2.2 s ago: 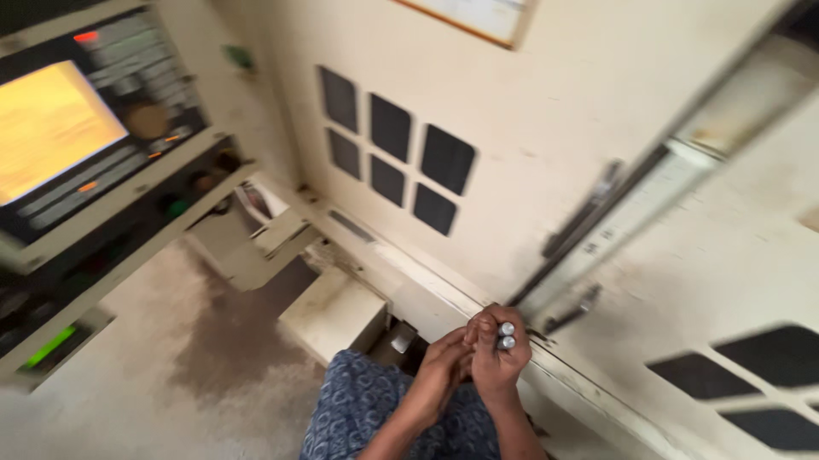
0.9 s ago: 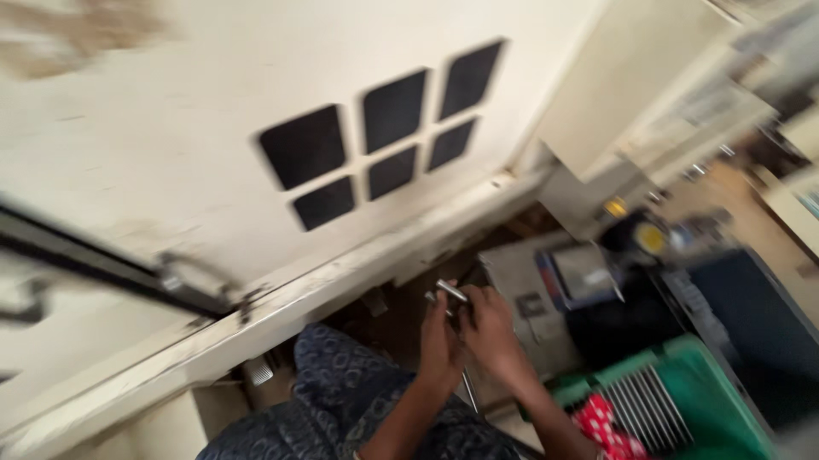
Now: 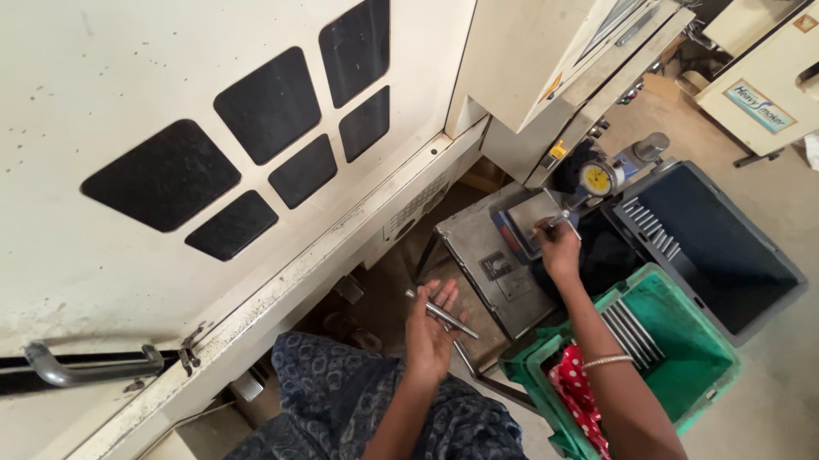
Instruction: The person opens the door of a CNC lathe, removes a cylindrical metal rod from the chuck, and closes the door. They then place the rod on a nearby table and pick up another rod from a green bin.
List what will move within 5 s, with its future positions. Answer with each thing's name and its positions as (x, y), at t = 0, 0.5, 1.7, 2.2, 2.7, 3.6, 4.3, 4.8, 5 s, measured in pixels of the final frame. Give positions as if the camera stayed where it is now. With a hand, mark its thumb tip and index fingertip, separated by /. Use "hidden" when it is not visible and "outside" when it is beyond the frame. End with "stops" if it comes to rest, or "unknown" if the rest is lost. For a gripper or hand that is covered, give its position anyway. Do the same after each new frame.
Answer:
shiny steel rod: (554, 222) (555, 221) (526, 230) (416, 300) (436, 322) (441, 330) (440, 329) (434, 302) (442, 283)
shiny steel rod: (443, 314) (443, 310) (435, 318) (417, 317) (552, 224) (553, 224) (558, 214) (463, 268) (454, 288)
left hand: (419, 291)/(435, 287) (421, 287)/(437, 280) (407, 290)/(430, 288) (409, 291)/(428, 281) (428, 304)/(441, 293) (430, 306)/(451, 299) (437, 309)/(439, 293) (426, 289)/(404, 273) (443, 283)/(435, 267)
right hand: (532, 224)/(537, 220) (535, 223)/(540, 219) (511, 240)/(509, 238) (424, 324)/(422, 306) (534, 226)/(543, 222) (530, 226)/(531, 223) (538, 213)/(543, 209) (463, 291)/(451, 286) (453, 304)/(450, 283)

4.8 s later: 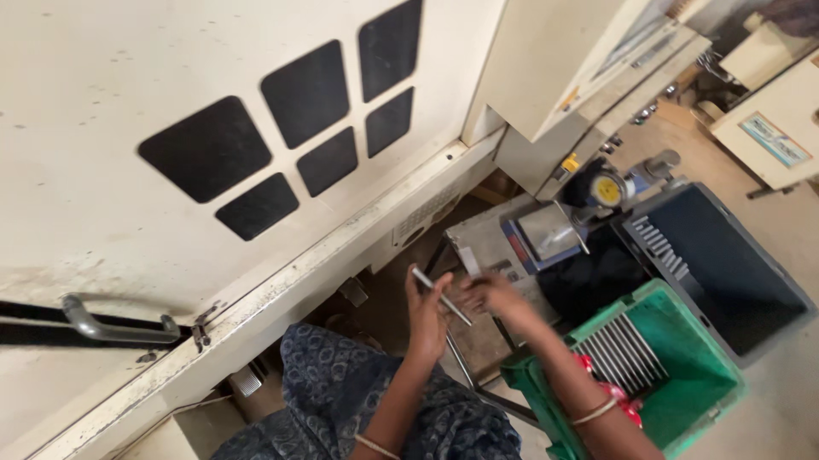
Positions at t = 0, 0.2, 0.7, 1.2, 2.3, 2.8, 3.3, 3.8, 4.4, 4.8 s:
shiny steel rod: (442, 296) (451, 278) (731, 262) hidden hidden hidden hidden hidden hidden hidden
shiny steel rod: (472, 266) (462, 284) (742, 263) hidden hidden hidden hidden hidden hidden hidden
pair of stepped steel rods: hidden hidden hidden hidden (616, 345) (513, 362) outside outside (80, 408) (85, 404)
left hand: (435, 282)/(414, 267) (453, 277)/(445, 263) (462, 283)/(473, 276) (412, 285)/(419, 279) (448, 309)/(459, 305) (435, 351)/(471, 326) outside/(207, 442) outside outside outside
right hand: (471, 288)/(459, 283) (461, 298)/(458, 279) (729, 281)/(752, 280) (684, 288)/(688, 298) (618, 348)/(631, 337) (519, 351)/(513, 336) (244, 426)/(245, 426) outside (3, 391)/(27, 411) (2, 381)/(41, 399)

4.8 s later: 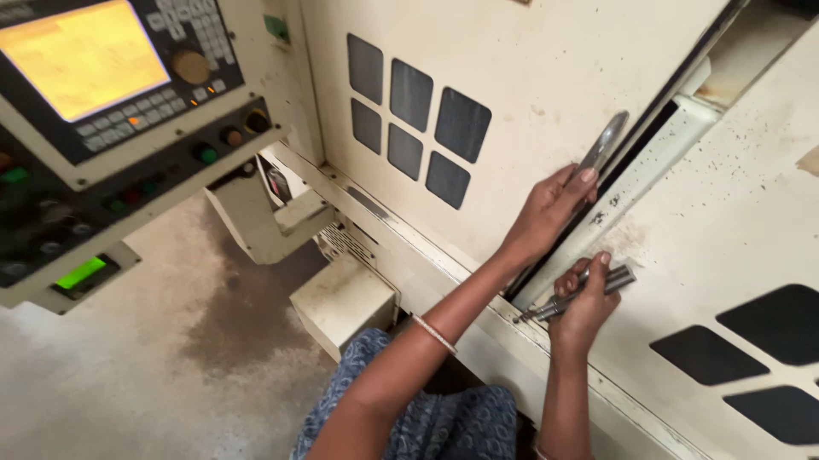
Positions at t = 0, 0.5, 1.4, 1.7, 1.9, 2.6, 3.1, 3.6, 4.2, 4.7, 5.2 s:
pair of stepped steel rods: (586, 293) (587, 291) (498, 260) (437, 263) (428, 253) (410, 201) (407, 210) (424, 214) (399, 207) (430, 204) (600, 304)
left hand: (590, 173)/(591, 200) (584, 171)/(586, 201) (409, 185)/(419, 167) (344, 206)/(355, 195) (360, 204)/(368, 196) (364, 224)/(372, 218) (351, 224)/(353, 209) (373, 226)/(376, 239) (360, 229)/(377, 246) (392, 244)/(404, 237) (501, 203)/(506, 196)
right hand: (607, 254)/(587, 270) (600, 250)/(586, 266) (495, 210)/(473, 212) (424, 214)/(405, 225) (407, 205)/(396, 223) (423, 150)/(408, 177) (439, 169)/(414, 192) (438, 177)/(415, 193) (384, 187)/(355, 197) (434, 177)/(415, 191) (612, 264)/(606, 252)

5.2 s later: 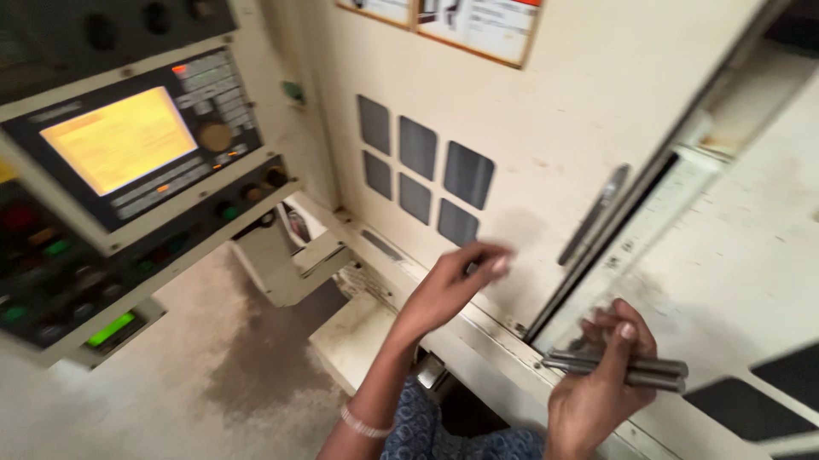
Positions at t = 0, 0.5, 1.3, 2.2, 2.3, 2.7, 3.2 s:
pair of stepped steel rods: (614, 369) (587, 342) (586, 350) (567, 357) stops
left hand: (503, 265)/(510, 255) (611, 225)/(603, 247) (611, 232)/(614, 252) (607, 239)/(609, 254) (607, 239)/(607, 254) (612, 241)/(609, 255) (616, 243)/(606, 256)
right hand: (623, 326)/(617, 313) (606, 314)/(582, 303) (604, 311)/(587, 332) (572, 326)/(563, 350) (571, 325)/(562, 349) stops

